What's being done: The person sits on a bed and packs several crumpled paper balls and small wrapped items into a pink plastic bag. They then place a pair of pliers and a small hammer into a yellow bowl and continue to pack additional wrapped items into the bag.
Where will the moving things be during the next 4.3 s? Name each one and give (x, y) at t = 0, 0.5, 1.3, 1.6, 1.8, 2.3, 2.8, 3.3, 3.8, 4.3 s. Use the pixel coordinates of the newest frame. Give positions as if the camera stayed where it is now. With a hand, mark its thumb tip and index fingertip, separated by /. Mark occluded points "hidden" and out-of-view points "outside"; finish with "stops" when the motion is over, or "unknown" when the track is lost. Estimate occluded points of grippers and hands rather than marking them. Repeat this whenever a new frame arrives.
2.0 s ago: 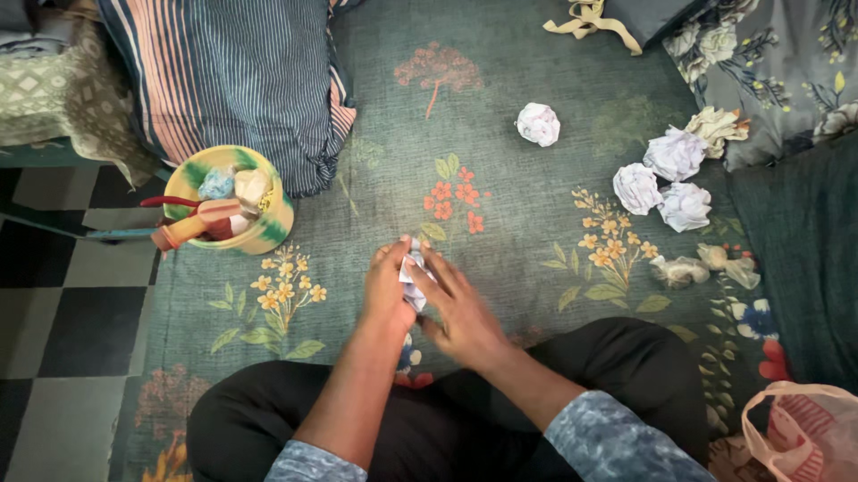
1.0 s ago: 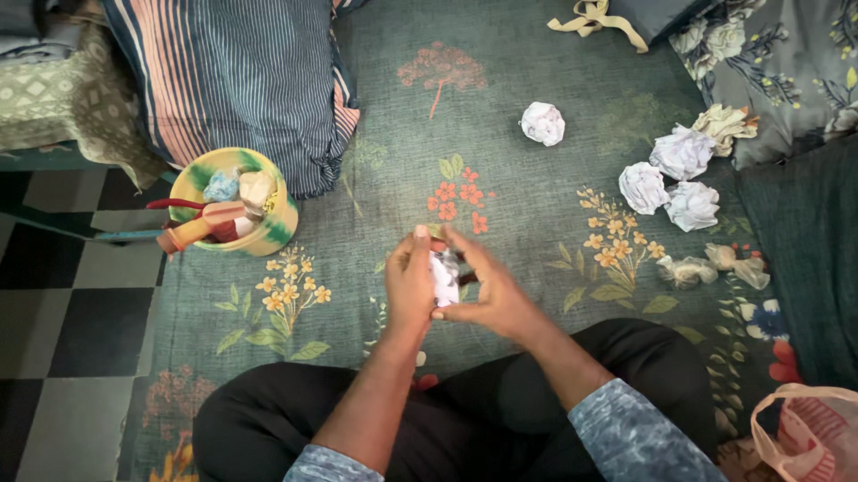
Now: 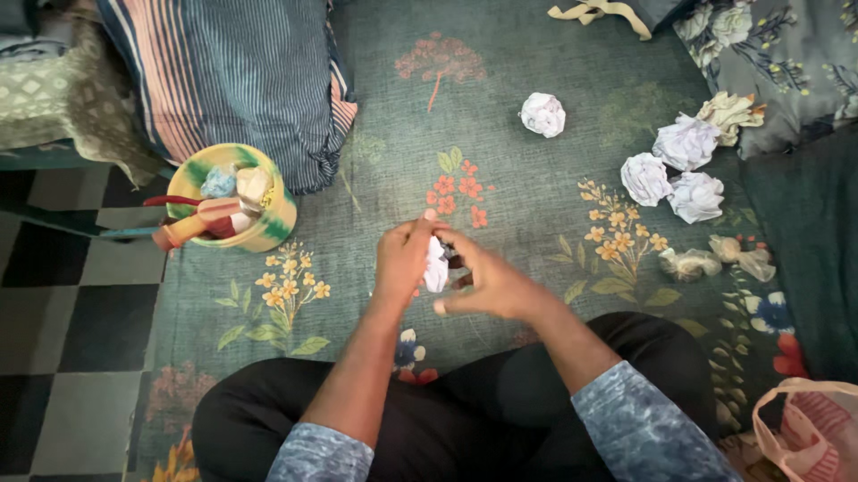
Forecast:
crumpled white paper ball: (434, 265) (450, 264) (446, 243) (453, 254) (455, 254) (500, 233) (547, 211) (565, 207) (535, 208) (535, 208)
left hand: (431, 217)/(446, 231) (447, 225)/(460, 237) (437, 226)/(447, 195) (441, 226)/(444, 196) (445, 228)/(440, 186) (464, 233)/(460, 193) (407, 212)/(378, 190) (530, 233)/(506, 194) (278, 298)/(240, 303) (527, 294)/(521, 250)
right hand: (438, 308)/(433, 235) (437, 293)/(448, 256) (454, 248)/(446, 221) (454, 242)/(447, 230) (455, 246)/(449, 231) (460, 237)/(454, 217) (567, 181)/(557, 181) (585, 172)/(568, 178) (554, 173)/(538, 180) (551, 175)/(537, 182)

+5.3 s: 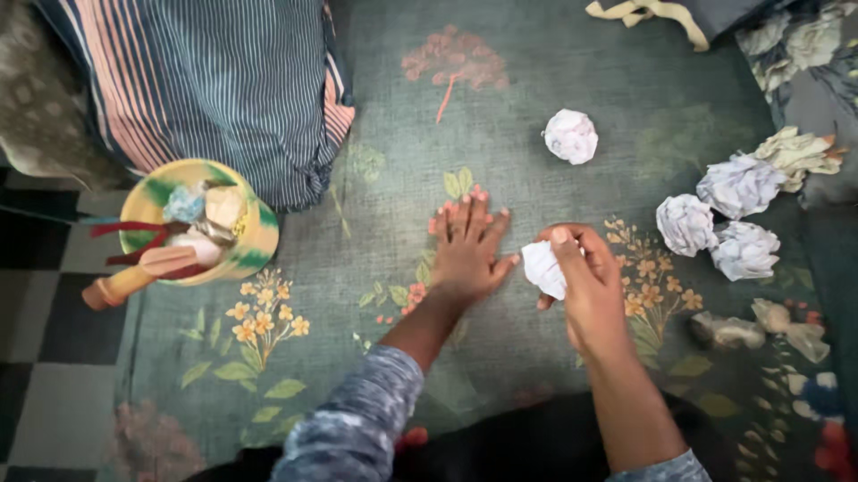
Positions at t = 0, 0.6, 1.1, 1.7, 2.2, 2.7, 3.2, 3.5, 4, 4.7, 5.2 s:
crumpled white paper ball: (546, 268) (519, 275) (528, 283) (518, 290) (522, 283) (581, 256) (600, 251) (607, 258) (668, 237) (583, 255) (557, 262)
left hand: (518, 259)/(505, 208) (144, 358)/(98, 333) (152, 442)/(153, 397) (355, 376)/(379, 332) (85, 405)/(103, 380) (572, 287)/(571, 227) (394, 288)/(385, 242) (196, 383)/(170, 370) (624, 270)/(607, 220) (272, 361)/(273, 331) (270, 345)/(236, 358)
right hand: (566, 232)/(548, 235) (525, 241)/(513, 246) (529, 249)/(521, 254) (518, 258)/(510, 262) (525, 255)/(514, 262) (612, 221)/(591, 222) (632, 215)/(607, 220) (641, 223)/(614, 226) (732, 206)/(695, 201) (606, 227)/(591, 220) (563, 231)/(563, 210)

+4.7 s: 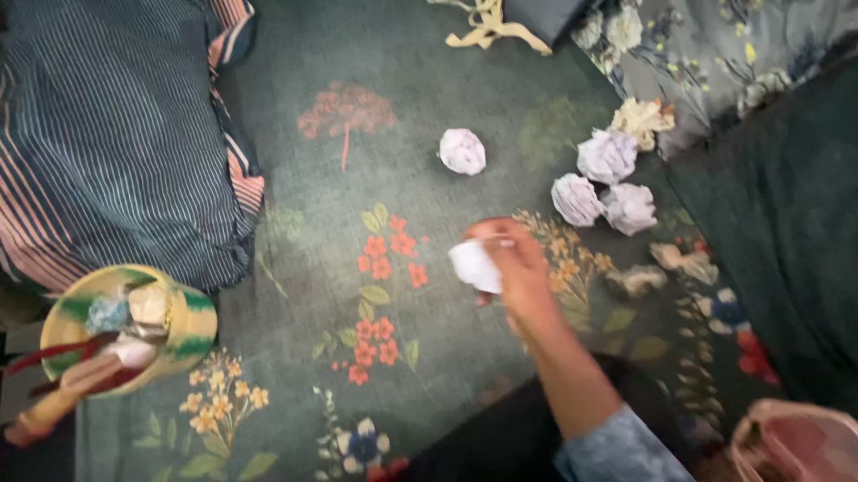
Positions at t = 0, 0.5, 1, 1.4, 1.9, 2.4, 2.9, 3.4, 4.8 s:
crumpled white paper ball: (476, 265) (460, 279) (471, 258) (475, 258) (469, 271) (404, 310) (408, 292) (394, 294) (546, 119)
left hand: (224, 450)/(219, 419) (217, 435)/(184, 460) (490, 298)/(512, 297) (357, 390)/(370, 389) (220, 441)/(203, 415) (419, 319)/(394, 272) (399, 291)/(398, 261) (392, 292)/(388, 258) (420, 308)/(388, 266)
right hand: (486, 237)/(475, 233) (452, 250)/(450, 231) (463, 234)/(459, 222) (467, 235)/(464, 227) (467, 241)/(458, 235) (414, 280)/(399, 273) (420, 273)/(408, 246) (403, 309)/(398, 265) (555, 126)/(547, 102)

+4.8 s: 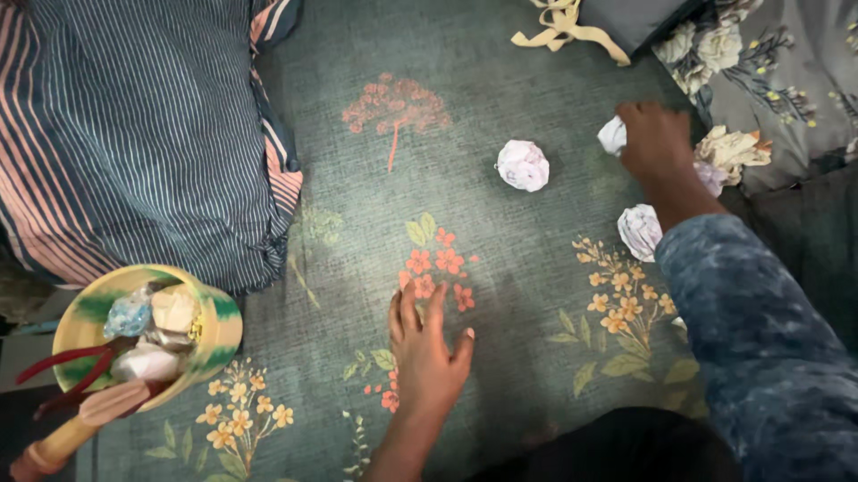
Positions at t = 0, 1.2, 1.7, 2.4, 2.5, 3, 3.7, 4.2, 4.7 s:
crumpled white paper ball: (617, 135) (653, 128) stops
small red hammer: (83, 426) (83, 426) (138, 365) (106, 341) (98, 334) (406, 330) (380, 187) stops
yellow and green bowl: (147, 340) (147, 340) (147, 340) (147, 340) (147, 340) (147, 340) (147, 340) (147, 340) (166, 326)
left hand: (469, 333)/(440, 284) (360, 322)/(388, 288) (169, 376)/(66, 357) (114, 365)/(64, 357) (97, 361)/(39, 357) (412, 375)/(373, 350) (333, 327)/(295, 290) (301, 321)/(264, 286) (280, 333)/(269, 314)
right hand: (626, 144)/(621, 117) (461, 386)/(450, 348) (471, 361)/(465, 352) (454, 367)/(448, 354) (454, 368)/(450, 350) (427, 385)/(432, 343) (396, 230)/(400, 216) (284, 297)/(269, 281) (250, 332)/(243, 305)

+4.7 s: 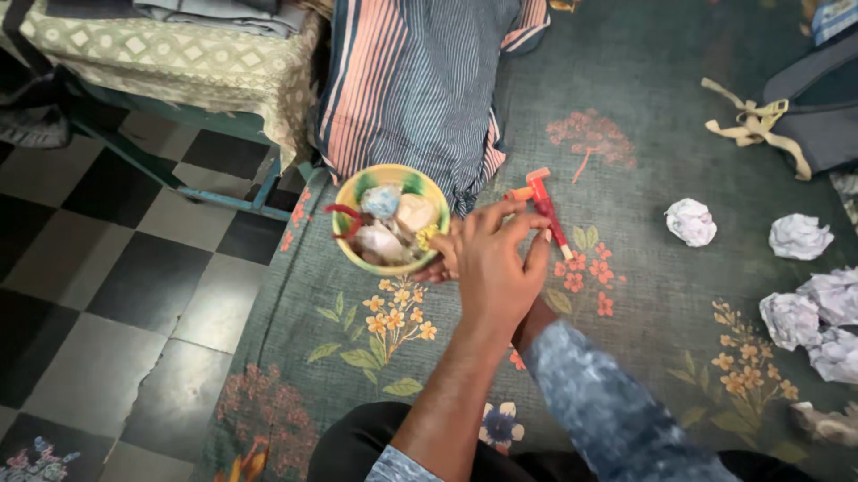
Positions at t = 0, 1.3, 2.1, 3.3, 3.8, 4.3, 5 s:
yellow and green bowl: (391, 220) (569, 340) (627, 358) stops
left hand: (545, 236)/(544, 220) (535, 313)/(530, 295) (626, 329)/(626, 311) outside outside outside outside
right hand: (444, 250)/(432, 233) (636, 358)/(621, 342) (792, 477)/(804, 439) outside outside outside outside

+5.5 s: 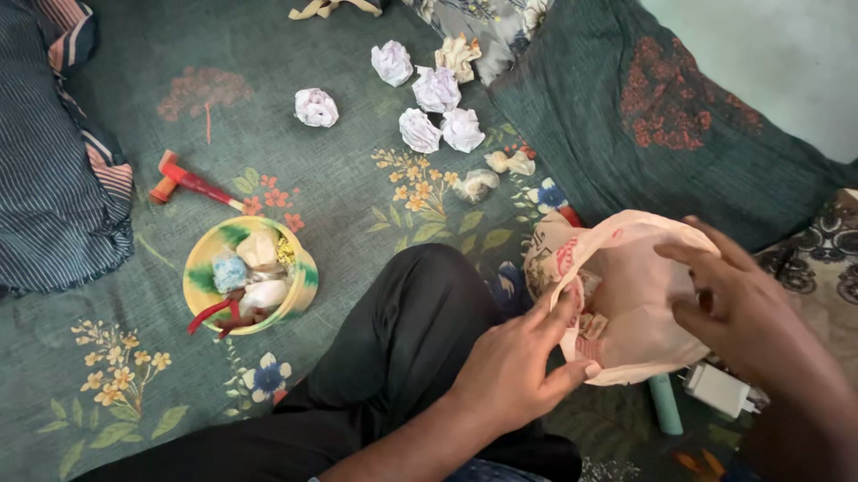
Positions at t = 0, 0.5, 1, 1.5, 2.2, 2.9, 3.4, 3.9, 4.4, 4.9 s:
pink plastic bag: (621, 297) (623, 274) (561, 272) (563, 272) (581, 272) (578, 268) (601, 263) (602, 267) (587, 279) (581, 265)
small beige plastic-wrapped item: (509, 162) (509, 162) (509, 162) (504, 154) (600, 201) hidden hidden hidden hidden hidden
small grey plastic-wrapped item: (476, 185) (476, 185) (476, 185) (476, 185) (476, 185) (476, 185) (461, 186) (461, 191) (593, 206) hidden
left hand: (591, 368)/(572, 284) (559, 299)/(561, 268) (563, 317)/(555, 298) (559, 292)/(565, 269) (513, 296)/(540, 264) (527, 302)/(538, 246) (544, 317)/(550, 260) (543, 324)/(545, 308) (529, 298)/(534, 232) (534, 304)/(539, 235)
right hand: (675, 308)/(667, 253) (579, 190)/(570, 165) (511, 134)/(494, 117) (513, 156)/(509, 148) (618, 205)/(615, 193) (576, 271)/(578, 251) (481, 177)/(478, 165) (462, 203)/(460, 186) (600, 247)/(578, 201) (573, 276)/(577, 242)

